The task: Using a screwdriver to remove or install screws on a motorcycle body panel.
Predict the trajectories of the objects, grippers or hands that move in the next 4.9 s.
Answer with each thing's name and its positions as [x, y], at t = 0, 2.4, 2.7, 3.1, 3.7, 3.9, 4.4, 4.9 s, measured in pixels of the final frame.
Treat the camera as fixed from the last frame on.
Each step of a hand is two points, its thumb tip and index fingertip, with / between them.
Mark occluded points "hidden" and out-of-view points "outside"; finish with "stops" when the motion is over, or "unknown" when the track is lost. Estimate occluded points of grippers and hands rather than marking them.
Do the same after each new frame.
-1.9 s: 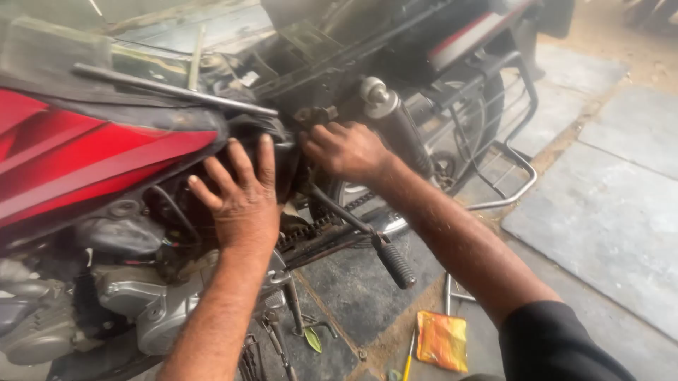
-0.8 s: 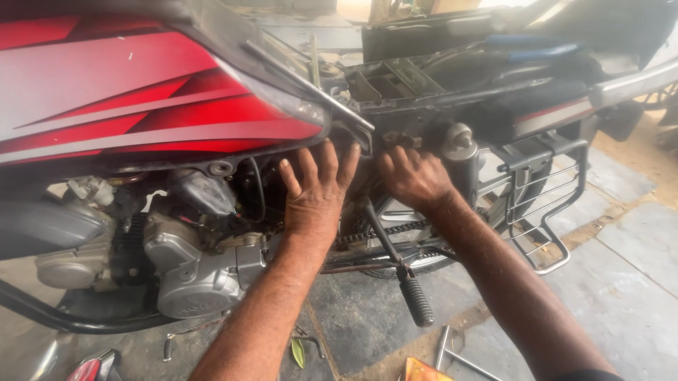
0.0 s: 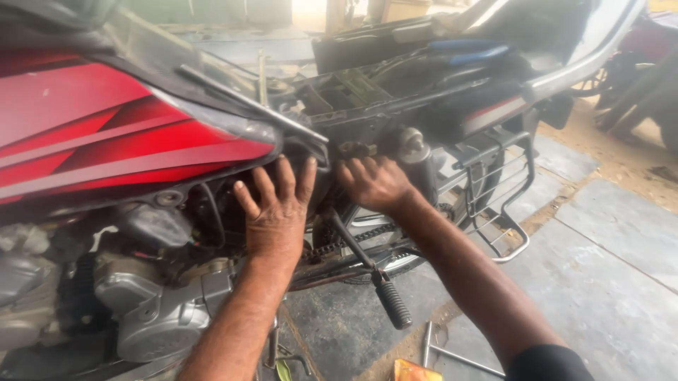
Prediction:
left hand: [293, 216]/[307, 161] [295, 212]/[284, 166] [290, 224]/[281, 162] [285, 216]/[279, 182] [304, 210]/[306, 167] [286, 211]/[297, 157] [293, 320]/[292, 259] outside/[243, 370]
right hand: [342, 160]/[342, 158] [336, 167]/[341, 167] [331, 162]/[336, 160] [335, 169]/[342, 164] [348, 170]/[354, 171] [338, 214]/[342, 206] [389, 360]/[401, 349] [404, 380]/[401, 366]

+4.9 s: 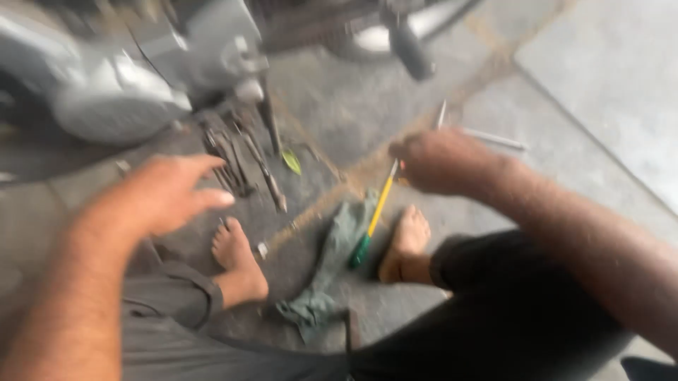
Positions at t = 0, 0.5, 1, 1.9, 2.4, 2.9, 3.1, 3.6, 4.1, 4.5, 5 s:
long yellow screwdriver with green handle: [378, 211] [378, 211] [378, 211] [375, 219] [359, 210] [334, 196] [330, 166] [290, 178] [262, 200] [270, 217] [283, 213]
left hand: [225, 208]/[217, 174] [286, 249]/[273, 235] [306, 241]/[307, 234] [322, 218]/[325, 219] [421, 210]/[416, 210] [337, 184]/[332, 187] [331, 153]/[327, 155] [312, 167]/[311, 160] [305, 185]/[302, 181] [325, 210]/[315, 212] [330, 210]/[317, 214]
right hand: [400, 173]/[397, 161] [395, 184]/[398, 182] [416, 199]/[411, 183] [390, 239]/[395, 232] unknown

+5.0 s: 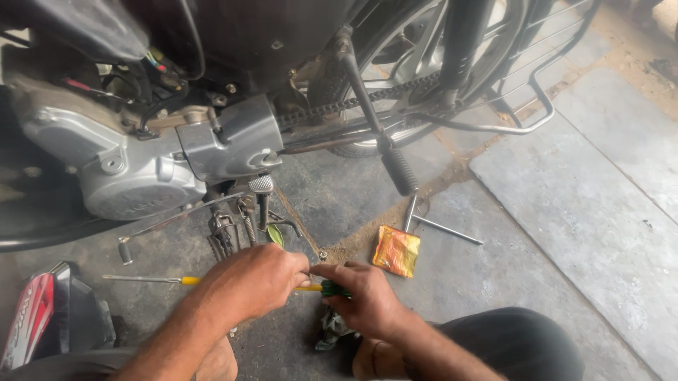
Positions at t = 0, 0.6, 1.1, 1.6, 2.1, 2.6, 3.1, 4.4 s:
long yellow screwdriver with green handle: [256, 284] [268, 282] [271, 268] [269, 263] [273, 257] [295, 265] [319, 191] [308, 92]
small metal screw: hidden hidden [115, 140] [124, 142] [122, 134] [229, 139] [262, 14] hidden
left hand: [306, 284]/[292, 287] [245, 184]/[252, 171] [105, 147]/[117, 123] [109, 146]/[127, 127] [122, 146]/[141, 131] [232, 148]/[245, 147] [266, 23]/outside outside
right hand: [327, 304]/[312, 270] [325, 312]/[320, 305] [329, 311]/[329, 294] [323, 306]/[325, 295] [317, 309]/[317, 268] [309, 304]/[311, 271] [331, 259]/[321, 220] [328, 169]/[327, 107]

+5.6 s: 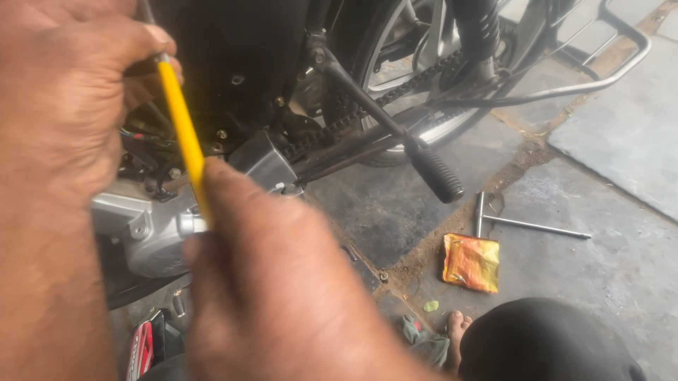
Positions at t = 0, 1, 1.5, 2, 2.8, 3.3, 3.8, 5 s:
long yellow screwdriver with green handle: [193, 159] [223, 143] [220, 152] outside outside outside [608, 193] [377, 322]
left hand: [148, 39]/[142, 33] [166, 35]/[177, 8] [148, 68]/[157, 31] [377, 235]/[374, 229] [469, 190]/[460, 171] [452, 227]/[451, 223] [375, 317]/[375, 314] [261, 265]/[269, 256]
right hand: [195, 247]/[207, 179] [260, 220]/[248, 161] [257, 229]/[245, 171] outside [465, 352]/[468, 343] outside [601, 255]/[602, 209] [425, 364]/[390, 330]

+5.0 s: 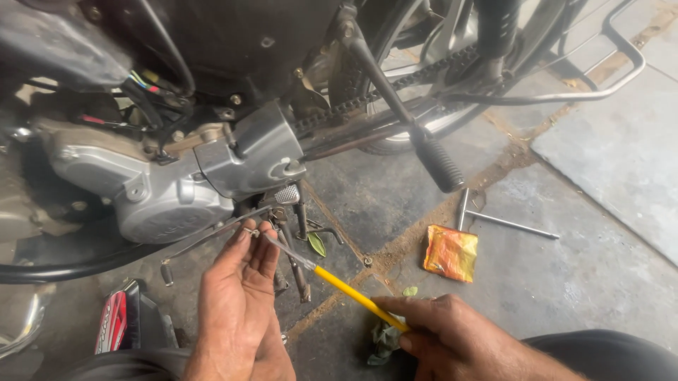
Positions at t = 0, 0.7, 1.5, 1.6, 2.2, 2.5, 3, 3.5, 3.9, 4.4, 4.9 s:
long yellow screwdriver with green handle: [366, 303] [363, 299] [339, 300] [331, 284] [266, 126] [216, 129] [194, 112] [189, 103] [217, 80] [315, 98] [393, 51]
small metal screw: [252, 232] [255, 232] [240, 216] [230, 166] outside outside outside outside hidden hidden hidden
left hand: [243, 237]/[253, 227] [242, 237]/[255, 230] [239, 220]/[251, 212] [225, 178]/[245, 175] outside outside outside outside outside outside outside
right hand: [413, 346]/[377, 312] [406, 339]/[371, 301] [381, 344]/[367, 304] [368, 339]/[358, 295] [296, 209]/[281, 147] [237, 193]/[246, 135] [229, 211]/[230, 160] [219, 198]/[239, 150] [270, 132]/[247, 133] [391, 256]/[379, 133] [544, 222]/[522, 185]

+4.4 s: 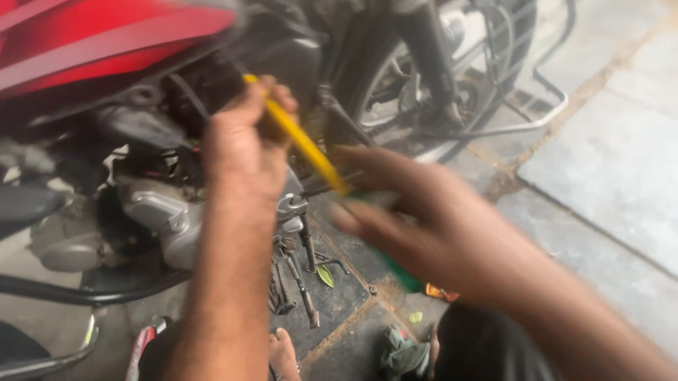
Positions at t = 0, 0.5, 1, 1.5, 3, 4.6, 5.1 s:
long yellow screwdriver with green handle: [302, 141] [350, 110] [330, 132] [345, 131] [239, 191] [454, 65] [437, 69]
left hand: [259, 82]/[273, 79] [279, 71]/[296, 47] [279, 66]/[304, 50] [285, 43]/[300, 40] [450, 18]/[446, 49] [288, 29]/[314, 8] [270, 37]/[292, 4]
right hand: [338, 222]/[337, 158] [462, 212]/[444, 187] [385, 215]/[375, 162] [394, 211]/[400, 171] [230, 199]/[257, 164] [616, 144]/[660, 144] [632, 132]/[663, 166]

